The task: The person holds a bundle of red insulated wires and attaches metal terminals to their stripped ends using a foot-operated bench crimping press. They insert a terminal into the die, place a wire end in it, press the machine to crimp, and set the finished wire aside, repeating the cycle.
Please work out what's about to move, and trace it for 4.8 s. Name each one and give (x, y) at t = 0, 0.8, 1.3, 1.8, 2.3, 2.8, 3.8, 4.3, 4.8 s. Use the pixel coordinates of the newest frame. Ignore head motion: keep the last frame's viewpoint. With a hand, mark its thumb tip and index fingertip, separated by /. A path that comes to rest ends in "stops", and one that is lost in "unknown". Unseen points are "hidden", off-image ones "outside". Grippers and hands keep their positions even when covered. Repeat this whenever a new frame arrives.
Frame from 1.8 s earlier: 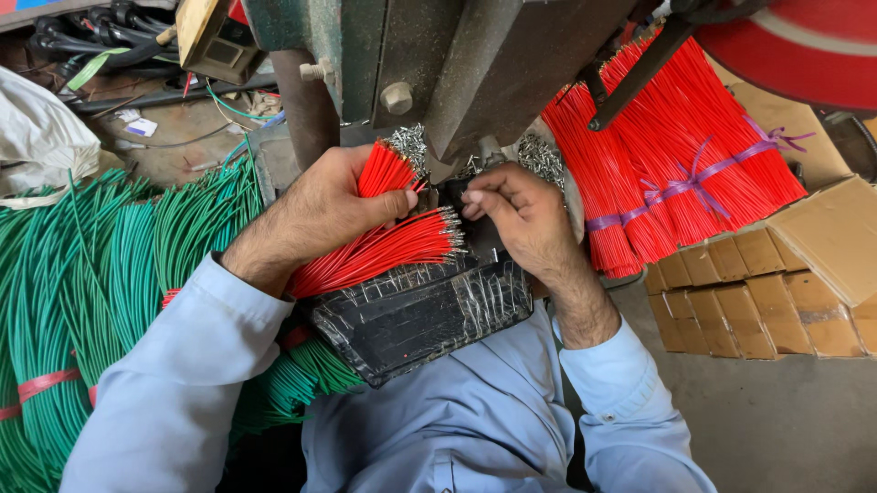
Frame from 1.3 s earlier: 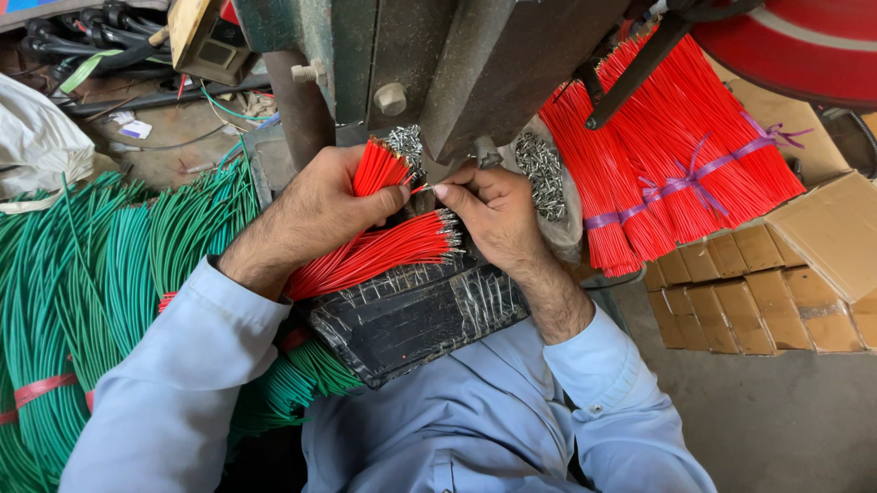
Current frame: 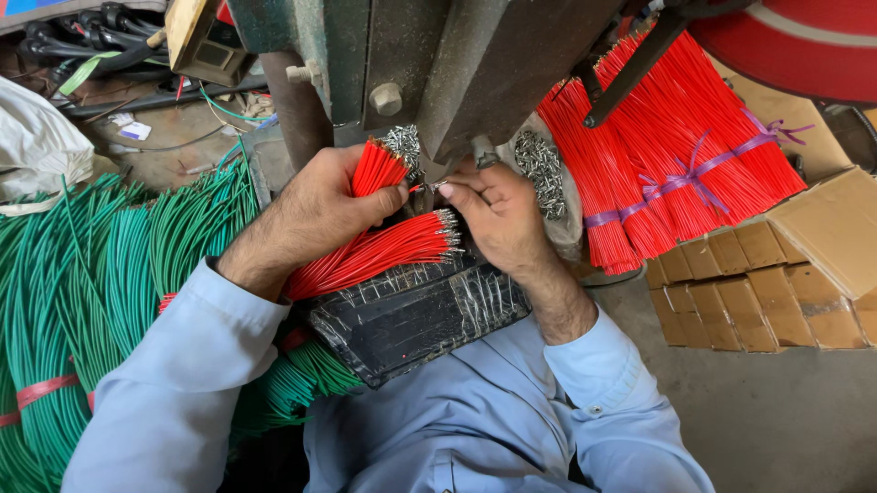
bundle of red wires: (377, 170) (382, 181) (396, 208) (372, 173) (379, 177) (380, 176) (377, 171) (385, 178) (379, 172)
small metal terminal: hidden hidden hidden hidden (477, 254) (484, 247) (427, 188) hidden hidden
left hand: (403, 195)/(401, 192) (413, 210)/(409, 200) (410, 239)/(403, 220) (404, 194)/(397, 205) (408, 207)/(408, 204) (411, 205)/(406, 203) (405, 194)/(399, 198) (413, 210)/(412, 203) (413, 202)/(409, 199)
right hand: (448, 187)/(447, 181) (458, 208)/(449, 200) (537, 182)/(536, 175) (495, 247)/(489, 235) (483, 254)/(489, 241) (490, 250)/(486, 239) (440, 190)/(436, 190) (481, 231)/(477, 218) (474, 197)/(467, 188)

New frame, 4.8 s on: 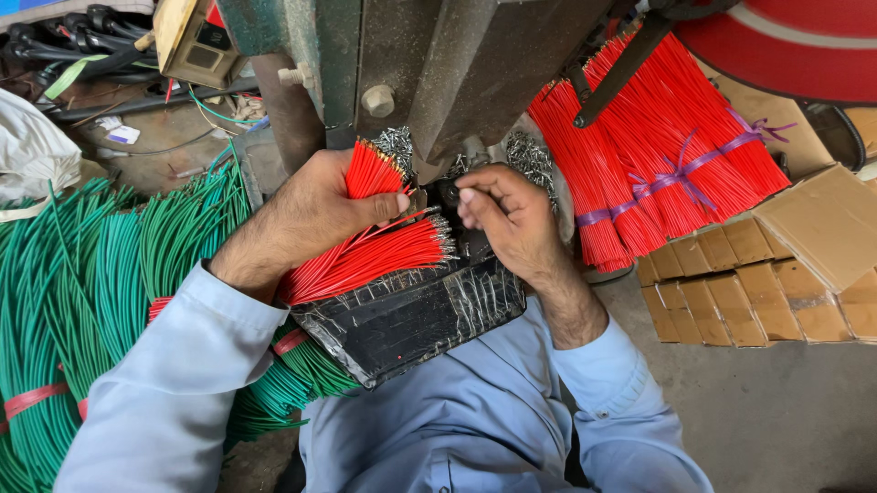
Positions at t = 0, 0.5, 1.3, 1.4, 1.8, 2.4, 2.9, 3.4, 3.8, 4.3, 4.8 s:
small metal terminal: (458, 190) (421, 189) hidden hidden hidden hidden hidden hidden hidden hidden hidden
small metal terminal: hidden hidden hidden (471, 246) (448, 189) hidden hidden hidden hidden hidden hidden
right hand: (466, 197)/(459, 188) (432, 190)/(430, 188) (486, 256)/(482, 244) (478, 248)/(480, 238) (463, 191)/(458, 186) (436, 191)/(432, 193) (479, 237)/(471, 228) (440, 189)/(448, 190) (432, 190)/(428, 190) (471, 254)/(472, 235) (448, 193)/(438, 185)

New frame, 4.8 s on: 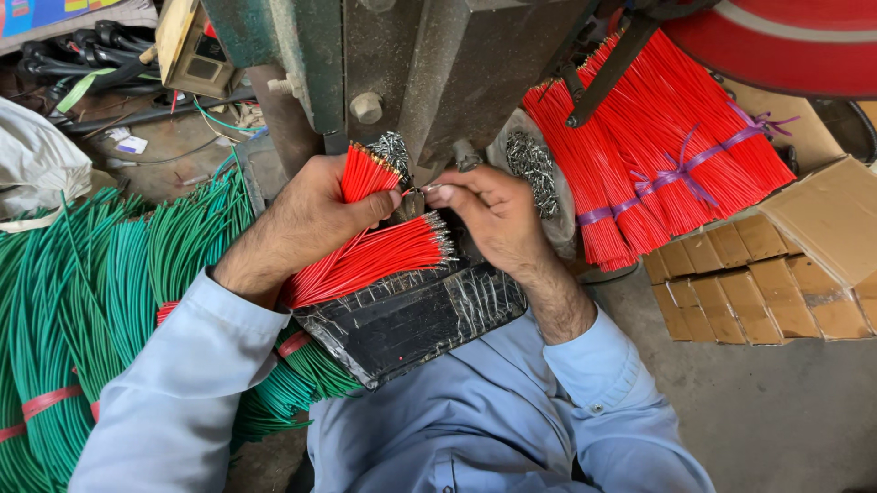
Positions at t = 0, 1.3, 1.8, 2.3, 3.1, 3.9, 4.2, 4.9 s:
bundle of red wires: (366, 178) (375, 188) (369, 180) (366, 178) (364, 176) (370, 181) (370, 181) (362, 196)
left hand: (393, 199)/(393, 200) (401, 220)/(396, 206) (398, 209)/(395, 202) (397, 202)/(394, 204) (391, 199)/(389, 202) (400, 205)/(399, 198) (401, 203)/(394, 210) (399, 221)/(402, 222)
right hand: (449, 194)/(439, 187) (527, 193)/(521, 183) (487, 248)/(480, 242) (470, 193)/(456, 184) (431, 197)/(435, 200) (429, 191)/(429, 190) stops

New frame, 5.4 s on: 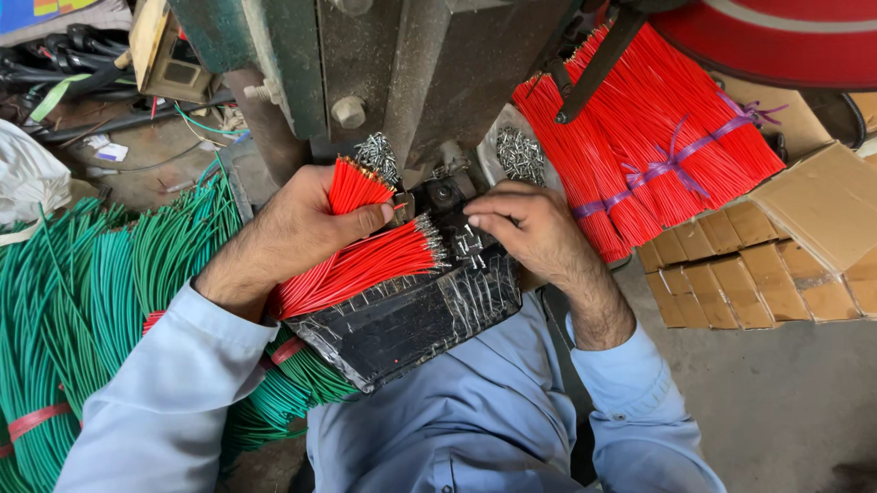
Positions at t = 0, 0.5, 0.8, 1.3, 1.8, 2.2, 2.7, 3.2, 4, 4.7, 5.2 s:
small metal terminal: hidden (452, 191) (416, 191) (407, 194) (416, 204) (424, 212) hidden hidden hidden hidden hidden
small metal terminal: hidden hidden hidden hidden hidden hidden (463, 203) (409, 193) hidden hidden hidden
small metal terminal: hidden hidden hidden hidden hidden hidden hidden hidden (453, 242) (413, 190) (408, 193)
left hand: (389, 212)/(387, 214) (386, 210)/(382, 209) (382, 203)/(382, 206) (382, 203)/(383, 204) (381, 206)/(379, 207) (394, 219)/(388, 211) (391, 212)/(386, 205) (382, 200)/(383, 207) (387, 202)/(383, 205) (381, 202)/(381, 203) (379, 200)/(377, 199)
right hand: (477, 221)/(472, 212) (463, 195)/(456, 190) (432, 191)/(430, 188) (419, 194)/(419, 190) (418, 193)/(423, 195) (451, 217)/(444, 207) (472, 207)/(467, 205) (422, 192)/(422, 192) (462, 242)/(468, 224) (428, 190)/(424, 187) (419, 196)/(417, 191)

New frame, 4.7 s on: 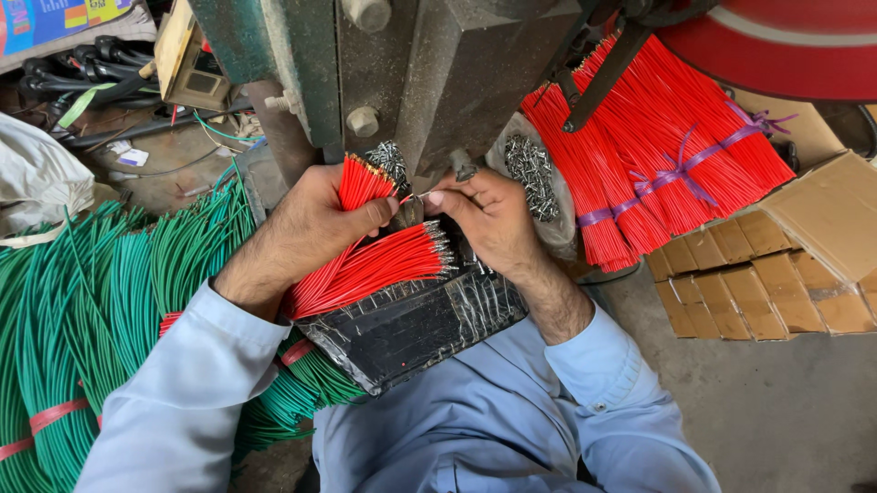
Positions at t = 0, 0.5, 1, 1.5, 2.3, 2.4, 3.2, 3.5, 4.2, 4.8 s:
small metal terminal: hidden hidden hidden (467, 257) (417, 197) (416, 201) hidden hidden hidden hidden
small metal terminal: hidden hidden hidden hidden hidden hidden (482, 249) (474, 219) (416, 197) (427, 220)
left hand: (390, 207)/(391, 208) (389, 205)/(387, 204) (395, 209)/(395, 206) (396, 215)/(387, 211) (393, 206)/(395, 204) (392, 206)/(396, 202) (398, 213)/(391, 207) (402, 213)/(397, 209) (392, 205)/(393, 203) (402, 229)/(401, 222)
right hand: (437, 196)/(433, 193) (428, 202)/(426, 197) (469, 252)/(474, 246) (471, 258)/(482, 248) (427, 200)/(427, 198) (427, 199)/(428, 200) (486, 253)/(498, 246) (480, 228)/(477, 214) (428, 201)/(426, 197) (451, 228)/(441, 220)

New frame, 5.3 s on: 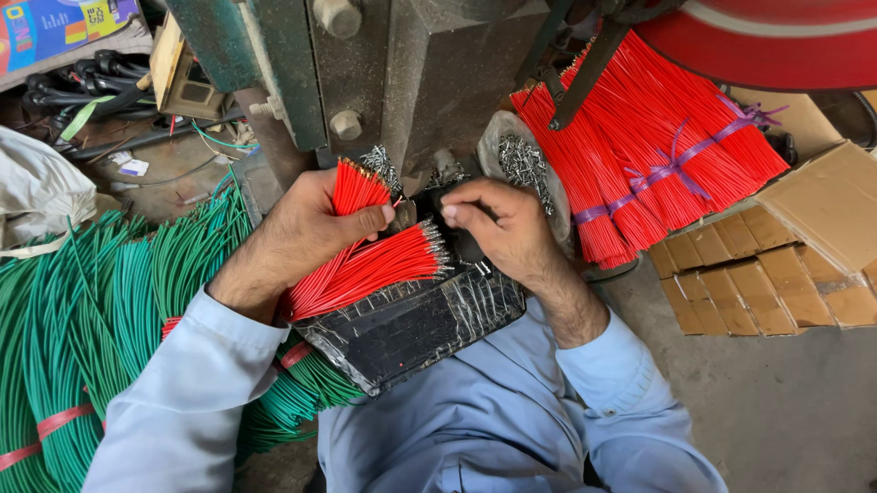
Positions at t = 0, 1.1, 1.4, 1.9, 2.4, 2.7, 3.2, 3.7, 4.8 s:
small metal terminal: hidden hidden (455, 210) (412, 200) (418, 217) hidden hidden hidden hidden
small metal terminal: hidden hidden (484, 267) (484, 267) (484, 267) (480, 260) (480, 240) (412, 199) hidden
right hand: (455, 209)/(448, 204) (472, 267)/(467, 253) (461, 212)/(456, 206) (423, 201)/(421, 200) (440, 218)/(432, 213) (488, 271)/(485, 254) (482, 246)/(485, 241) (425, 202)/(423, 201) (460, 218)/(454, 212)

